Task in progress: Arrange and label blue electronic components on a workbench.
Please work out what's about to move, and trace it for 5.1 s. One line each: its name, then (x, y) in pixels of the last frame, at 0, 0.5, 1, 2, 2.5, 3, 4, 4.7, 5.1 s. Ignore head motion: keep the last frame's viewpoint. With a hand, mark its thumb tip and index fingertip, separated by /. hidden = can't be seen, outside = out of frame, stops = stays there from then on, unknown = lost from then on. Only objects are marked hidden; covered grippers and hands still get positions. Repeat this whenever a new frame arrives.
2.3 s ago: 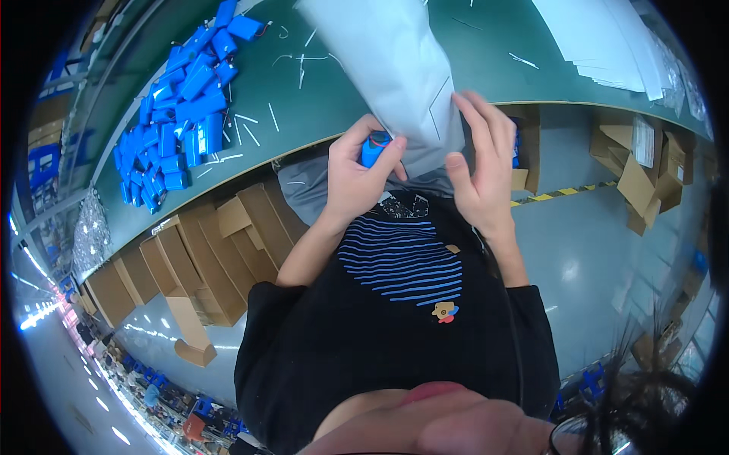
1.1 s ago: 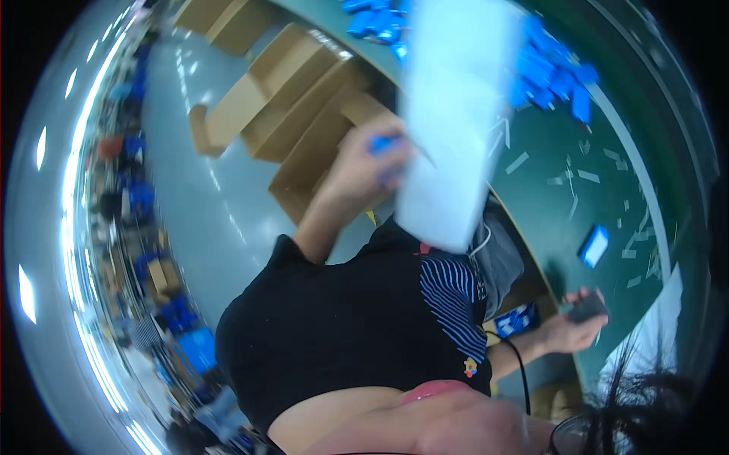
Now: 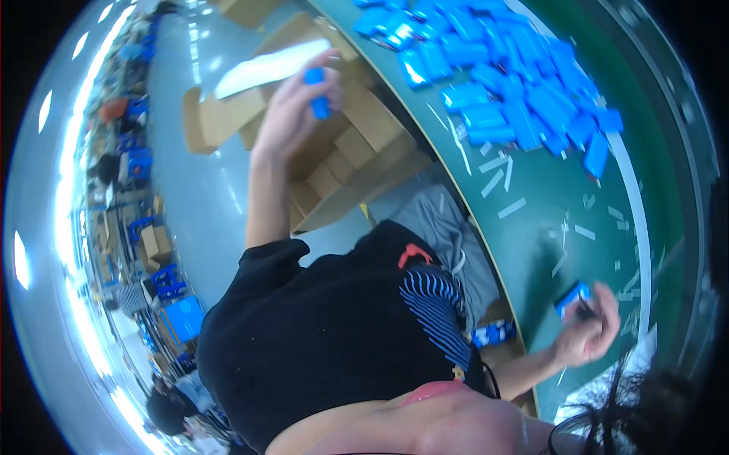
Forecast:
blue battery pack: (318, 92) (475, 228) (483, 245) (488, 250) (480, 203) (507, 218) (535, 200) (525, 196) (525, 196)
blue battery pack: (491, 134) (491, 134) (491, 134) (491, 134) (491, 134) (491, 134) (491, 134) (480, 189) (474, 233)
white rectangular label: (551, 291) (511, 272) (487, 253) (491, 255) (481, 203) (503, 220) (529, 195) stops
narrow white label: hidden (499, 293) (486, 278) (488, 280) (531, 332) (529, 299) (551, 274) (494, 252) (474, 248)
left hand: (325, 84)/(330, 68) (481, 221)/(503, 211) (482, 215)/(509, 227) (491, 241)/(514, 242) (485, 203)/(505, 200) (520, 246)/(511, 216) (531, 202)/(541, 183) (478, 190)/(494, 181) (470, 198)/(492, 226)
right hand: (593, 312)/(597, 292) (474, 289)/(499, 272) (471, 266)/(490, 258) (477, 268)/(494, 261) (503, 326)/(521, 316) (519, 286)/(526, 274) (553, 281)/(567, 268) (504, 258)/(520, 245) (484, 253)/(485, 239)

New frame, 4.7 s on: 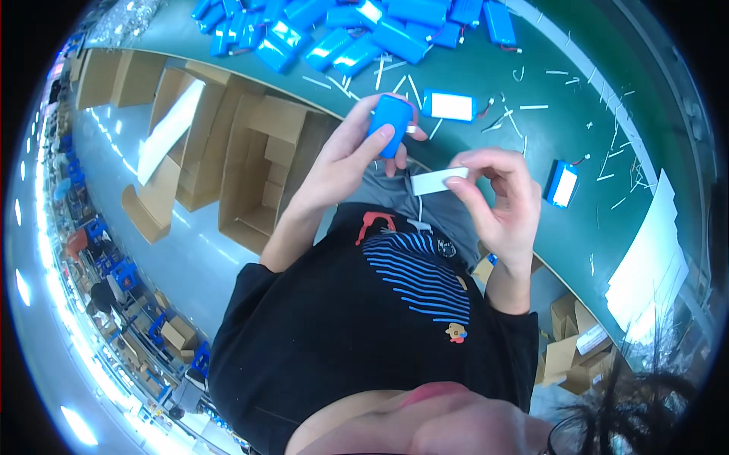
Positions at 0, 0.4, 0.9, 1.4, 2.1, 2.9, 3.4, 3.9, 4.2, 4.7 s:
blue battery pack: (449, 106) (449, 106) (449, 106) (449, 106) (477, 178) hidden hidden hidden hidden hidden
blue battery pack: (388, 125) (411, 172) (417, 172) (428, 196) (467, 196) hidden hidden hidden hidden hidden
blue battery pack with white label: (562, 184) (562, 184) (562, 184) (562, 184) (498, 261) hidden hidden hidden hidden hidden
narrow white label: (439, 181) (418, 188) (421, 187) (416, 205) hidden hidden hidden hidden hidden hidden
white label sheet: (640, 245) (640, 245) (640, 245) (640, 245) (640, 245) (640, 245) (658, 274) (507, 180) (477, 201) (456, 219)
left hand: (387, 128)/(406, 109) (387, 140)/(434, 154) (418, 176)/(441, 164) (436, 222)/(442, 186) (467, 198)/(496, 169) (398, 111)/(415, 100) (412, 159)/(425, 155) (463, 166)/(477, 132) (458, 191)/(466, 167) (439, 182)/(447, 161)
right hand: (456, 181)/(462, 159) (433, 187)/(422, 172) (435, 184)/(432, 168) (452, 204)/(465, 183) (511, 266)/(509, 226) (571, 323)/(572, 313) (641, 248)/(643, 250) (533, 240)/(531, 226) (507, 194)/(509, 164) (453, 191)/(452, 177)

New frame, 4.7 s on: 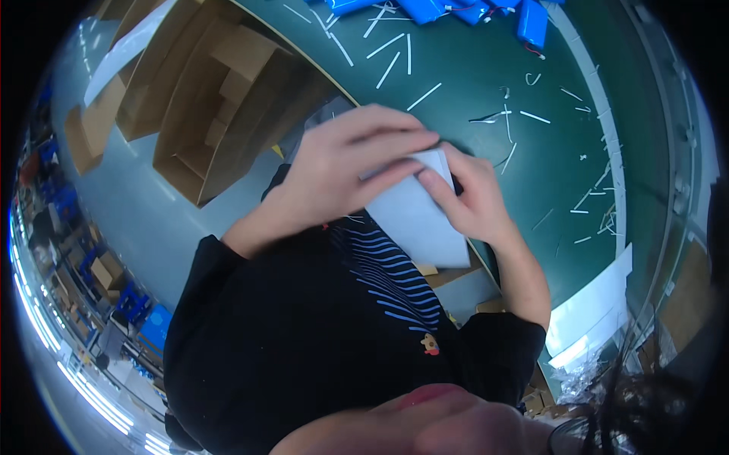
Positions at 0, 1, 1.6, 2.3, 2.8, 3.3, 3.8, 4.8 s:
white label sheet: (419, 210) (413, 206) (412, 206) (410, 209) (402, 212) (428, 191) (434, 201) (425, 203)
thin white paper strip: hidden hidden hidden (410, 181) (434, 117) (442, 114) stops
left hand: (407, 161)/(425, 140) (407, 172)/(421, 165) (414, 180)/(430, 172) (409, 161)/(414, 156) (431, 108)/(441, 101) (402, 152)/(417, 142) (401, 162)/(416, 162) (400, 107)/(416, 90)
right hand: (418, 175)/(420, 159) (416, 188)/(424, 182) (415, 189)/(431, 192) (421, 188)/(425, 189) (417, 186)/(419, 187) (445, 161)/(441, 155) (432, 183)/(426, 165) (425, 183)/(419, 169)

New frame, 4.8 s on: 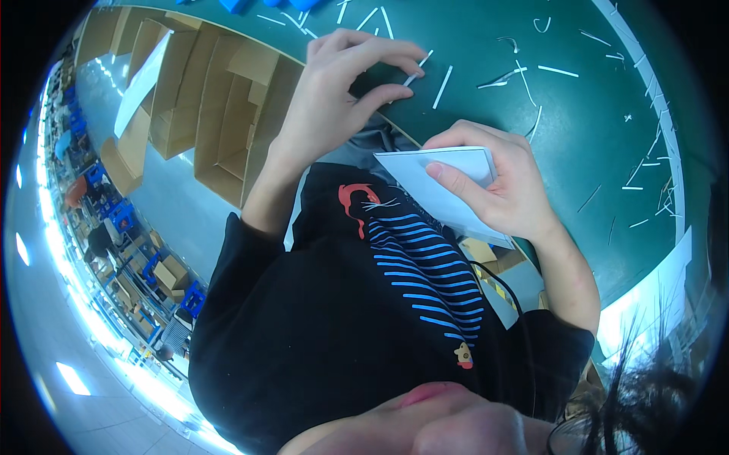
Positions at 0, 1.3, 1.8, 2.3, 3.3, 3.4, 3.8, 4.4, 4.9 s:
white label sheet: (444, 191) (525, 61) (533, 70) (531, 82) (529, 79) (522, 75) (570, 153) (455, 224) (435, 203)
left hand: (405, 87)/(416, 66) (448, 102)/(444, 41) (447, 117)/(454, 89) (449, 137)/(460, 125) (437, 141)/(441, 122) (438, 131)/(440, 109) (424, 198)/(431, 184) (421, 218)/(418, 216) (422, 160)/(432, 160)
right hand: (441, 169)/(433, 154) (495, 110)/(486, 89) (495, 120)/(491, 89) (479, 131)/(478, 104) (472, 149)/(470, 105) (468, 150)/(473, 102) (445, 383)/(438, 329) (466, 207)/(460, 184) (446, 169)/(452, 163)

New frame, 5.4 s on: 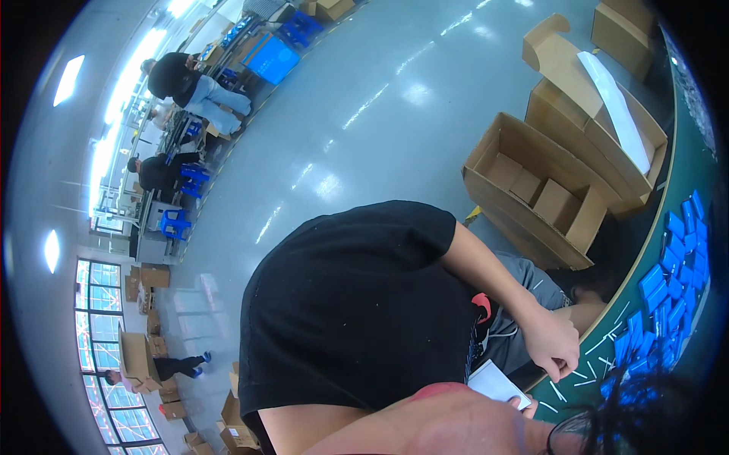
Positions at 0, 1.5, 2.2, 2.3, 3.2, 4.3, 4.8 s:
white label sheet: (498, 384) (443, 384) (460, 389) (481, 399) (472, 406) (465, 401) (464, 397)
left hand: (546, 386)/(543, 381) (564, 375)/(570, 381) (564, 369)/(569, 378) (566, 372)/(572, 378) (525, 390)/(529, 394) (575, 386)/(579, 385) (576, 379)/(579, 378)
right hand: (513, 402)/(515, 398) (499, 382)/(500, 388) (517, 397)/(516, 400) (532, 412)/(529, 413) (515, 408)/(524, 405) (516, 398)/(520, 397) (515, 395)/(520, 396)

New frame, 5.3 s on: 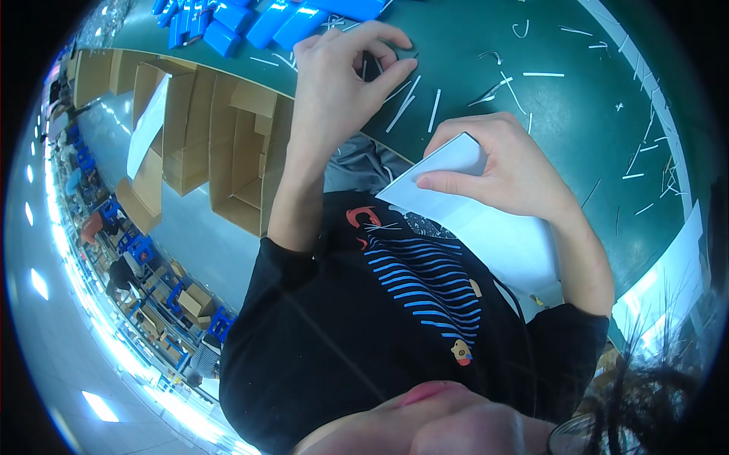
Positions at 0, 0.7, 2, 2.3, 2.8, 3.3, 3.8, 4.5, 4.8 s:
white label sheet: (478, 214) (478, 215) (476, 217) (481, 213) (598, 166) (650, 210) stops
blue battery pack: hidden hidden hidden hidden hidden (415, 54) (500, 132) (548, 130) (553, 128)
blue battery pack: hidden hidden hidden hidden hidden outside outside (521, 116) (524, 128)
left hand: (406, 60)/(402, 55) (398, 81)/(395, 75) (360, 138)/(374, 130) (346, 140)/(369, 126) (345, 21)/outside (419, 74)/(429, 31) (486, 140)/(506, 111) (489, 118)/(517, 82) (508, 135)/(528, 91)
right hand: (430, 180)/(437, 160) (428, 180)/(439, 158) (429, 181)/(437, 161) (436, 180)/(442, 161) (631, 68)/(625, 47) (682, 167)/(696, 150) (544, 136)/(546, 129) (582, 126)/(578, 97) (580, 125)/(587, 96)

